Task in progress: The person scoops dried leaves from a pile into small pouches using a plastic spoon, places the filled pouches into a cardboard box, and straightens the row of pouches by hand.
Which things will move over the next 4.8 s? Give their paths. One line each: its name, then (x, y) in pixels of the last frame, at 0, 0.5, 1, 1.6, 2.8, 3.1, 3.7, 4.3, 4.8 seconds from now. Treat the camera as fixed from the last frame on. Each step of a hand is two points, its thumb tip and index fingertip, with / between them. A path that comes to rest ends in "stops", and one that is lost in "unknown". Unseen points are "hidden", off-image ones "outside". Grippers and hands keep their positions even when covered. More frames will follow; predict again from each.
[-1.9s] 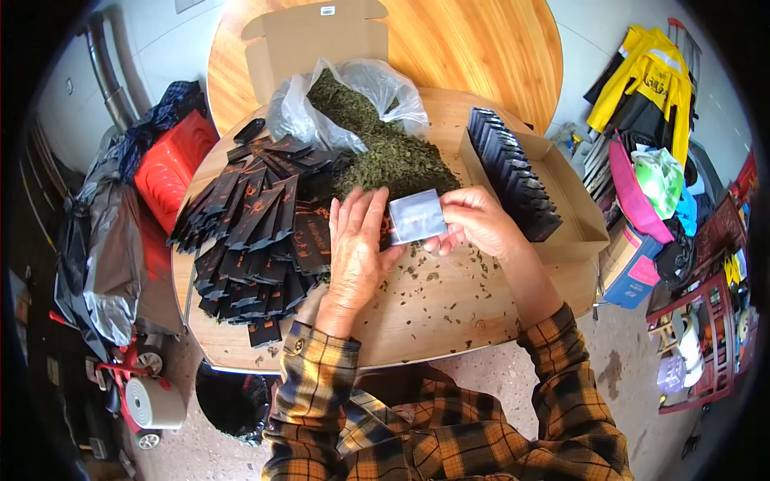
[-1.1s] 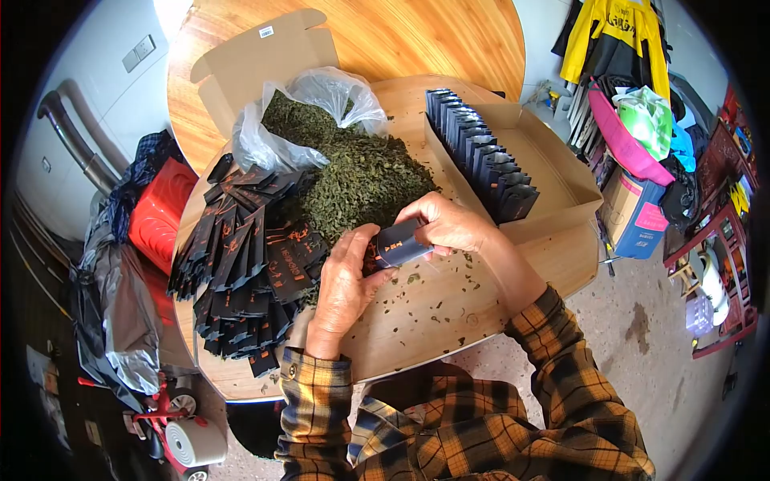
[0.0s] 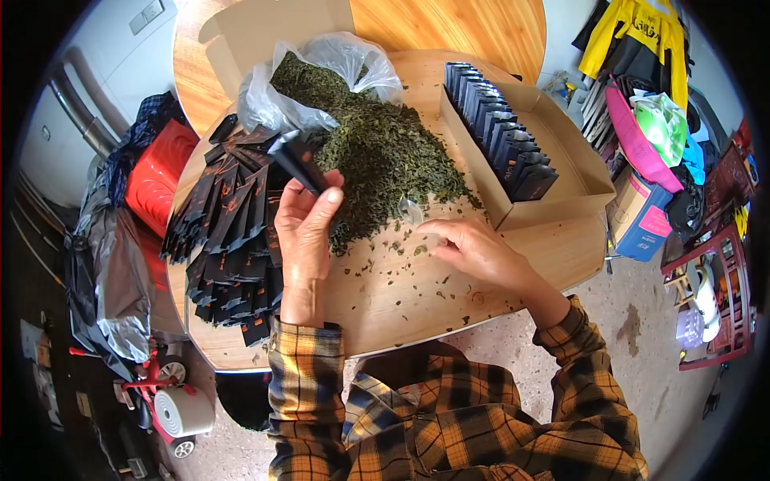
black pouch with orange print: (301, 166) (309, 168) (318, 169) (388, 189) (349, 177) (354, 177) (384, 192) (362, 181) (362, 181)
clear plastic spoon: (416, 216) (398, 254) (401, 209) (427, 157) (410, 209) (420, 183) (416, 158) (446, 224) (424, 189)
left hand: (335, 191)/(320, 167) (348, 193)/(324, 171) (354, 195)/(328, 174) (399, 231)/(380, 193) (375, 207)/(354, 182) (378, 208)/(357, 180) (395, 228)/(370, 192) (385, 214)/(365, 188) (386, 214)/(366, 188)
right hand: (434, 251)/(422, 228) (414, 238)/(411, 246) (418, 214)/(412, 211) (475, 163)/(463, 156) (425, 196)/(426, 207) (441, 186)/(436, 182) (454, 167)/(445, 153) (456, 204)/(463, 214) (443, 193)/(442, 189)

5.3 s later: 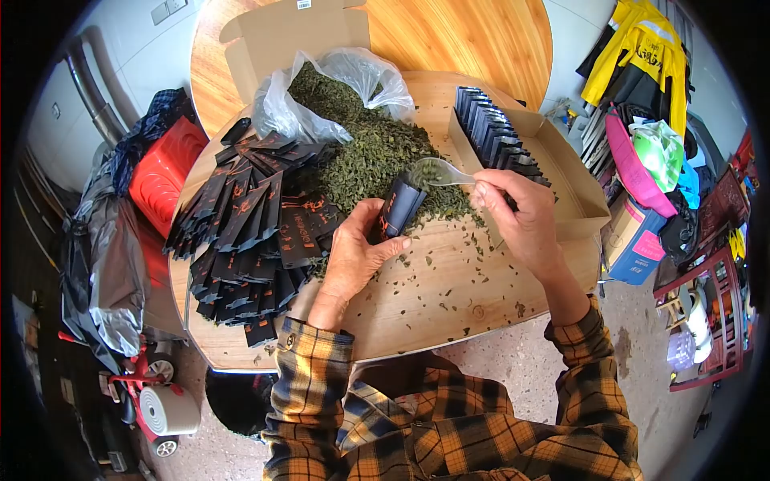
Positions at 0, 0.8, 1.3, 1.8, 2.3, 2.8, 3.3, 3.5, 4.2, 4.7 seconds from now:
black pouch with orange print: (399, 206) (377, 196) (371, 194) (398, 205) (401, 211) (394, 202) (395, 239) (411, 248) (591, 202) (562, 205)
clear plastic spoon: (442, 174) (442, 249) (419, 219) (441, 170) (432, 181) (432, 237) hidden hidden hidden hidden
left hand: (410, 243)/(391, 209) (397, 225)/(382, 204) (394, 221)/(378, 203) (407, 240)/(391, 210) (409, 246)/(390, 213) (407, 237)/(402, 207) (419, 247)/(422, 219) (435, 271)/(440, 249) (434, 278)/(441, 238) unknown
right hand: (482, 185)/(479, 175) (455, 230)/(457, 237) (434, 214)/(433, 214) (482, 179)/(476, 169) (463, 205)/(450, 190) (447, 254)/(450, 248) (452, 231)/(448, 213) (441, 241)/(434, 229) (622, 201)/(624, 187) (594, 200)/(590, 191)

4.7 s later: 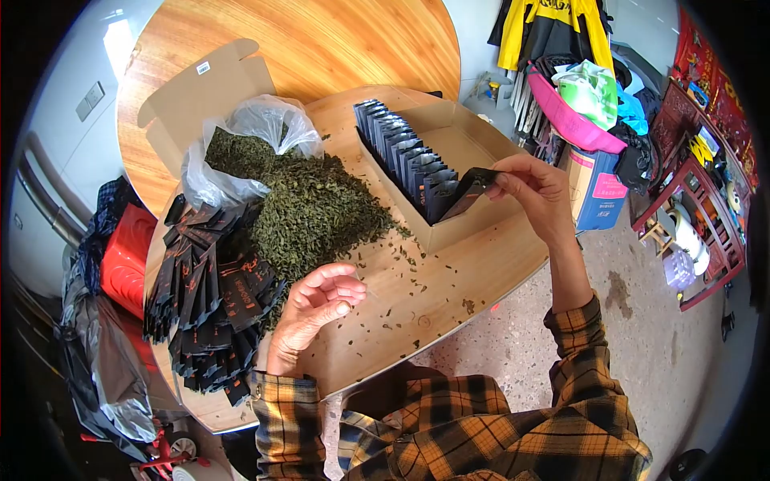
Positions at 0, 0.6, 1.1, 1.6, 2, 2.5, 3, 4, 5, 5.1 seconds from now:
black pouch with orange print: (464, 195) (452, 198) (445, 205) stops
right hand: (501, 176)/(494, 169) (483, 182)/(476, 178) (481, 159)/(479, 142) (465, 132)/(441, 149) (457, 134)/(416, 157) (454, 131)/(415, 154) (455, 128)/(412, 155) (431, 102)/(407, 129) (422, 93)/(408, 118) (421, 90)/(402, 116)

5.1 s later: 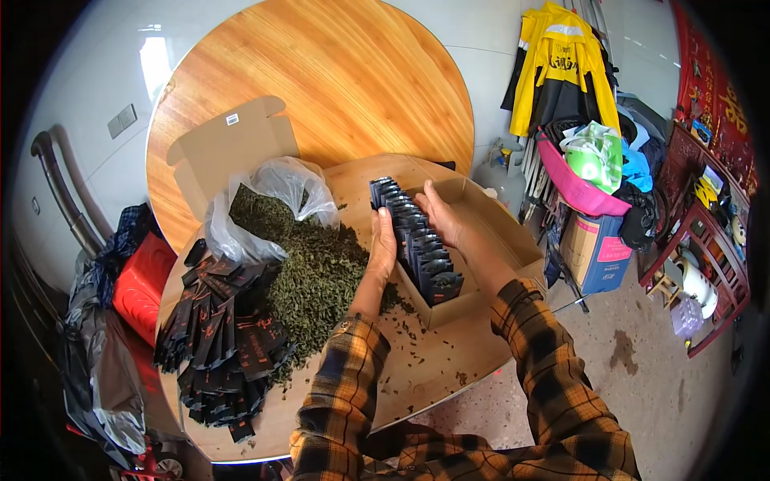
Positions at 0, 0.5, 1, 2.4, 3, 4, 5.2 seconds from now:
left hand: (379, 207)/(397, 213) (379, 205)/(394, 207) (378, 223)/(403, 225) unknown
right hand: (430, 177)/(413, 196) (419, 178)/(404, 199) (431, 180)/(415, 204) (427, 189)/(399, 211) (430, 190)/(402, 213) (444, 201)/(408, 222) (443, 197)/(406, 217)

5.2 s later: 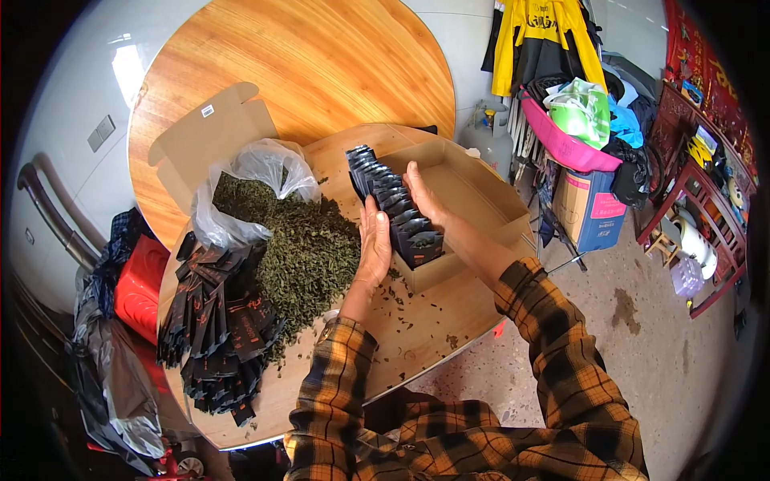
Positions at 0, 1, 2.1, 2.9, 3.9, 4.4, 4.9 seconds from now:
left hand: (381, 211)/(369, 197) (359, 194)/(381, 196) (384, 220)/(381, 207) (370, 198)/(387, 194) (370, 204)/(385, 197) (382, 214)/(372, 206) (366, 206)/(392, 206)
right hand: (414, 157)/(381, 181) (412, 156)/(383, 185) (431, 176)/(394, 201) (415, 159)/(398, 185) (426, 159)/(408, 183) (427, 177)/(394, 198) (430, 176)/(397, 198)

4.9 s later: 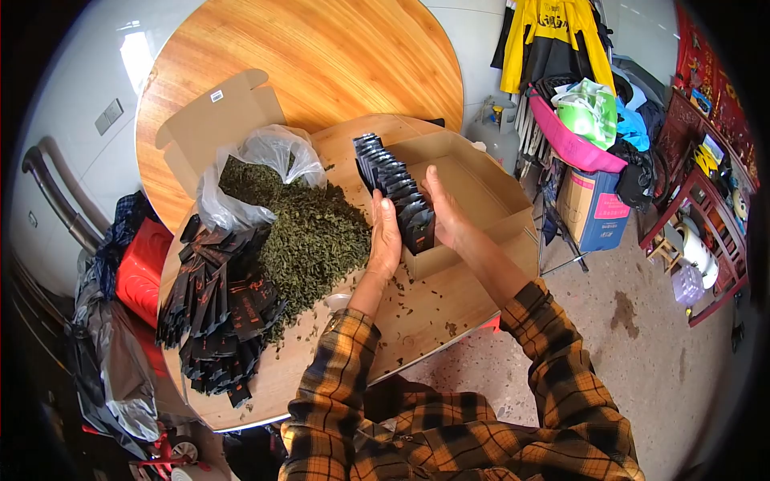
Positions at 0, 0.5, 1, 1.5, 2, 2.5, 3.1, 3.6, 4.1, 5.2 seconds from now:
black pouch with orange print: (244, 310) (244, 310) (244, 310) (244, 310) (244, 310) (244, 310) (246, 311) (272, 241) (288, 257) (333, 288)
left hand: (371, 190)/(396, 192) (425, 244)/(378, 202) (426, 245)/(382, 205) (400, 239)/(364, 207) (329, 279)/(321, 251) (341, 283)/(321, 254) (337, 285)/(318, 255) (302, 275)/(282, 263) (302, 284)/(275, 255) (332, 307)/(319, 267)
right hand: (435, 163)/(402, 184) (433, 161)/(414, 186) (433, 162)/(414, 186) (469, 157)/(448, 157) (275, 321)/(260, 302) (253, 319)/(252, 308) (252, 310)/(247, 302) (289, 228)/(292, 240) (322, 249)/(325, 246) (340, 283)/(329, 286)

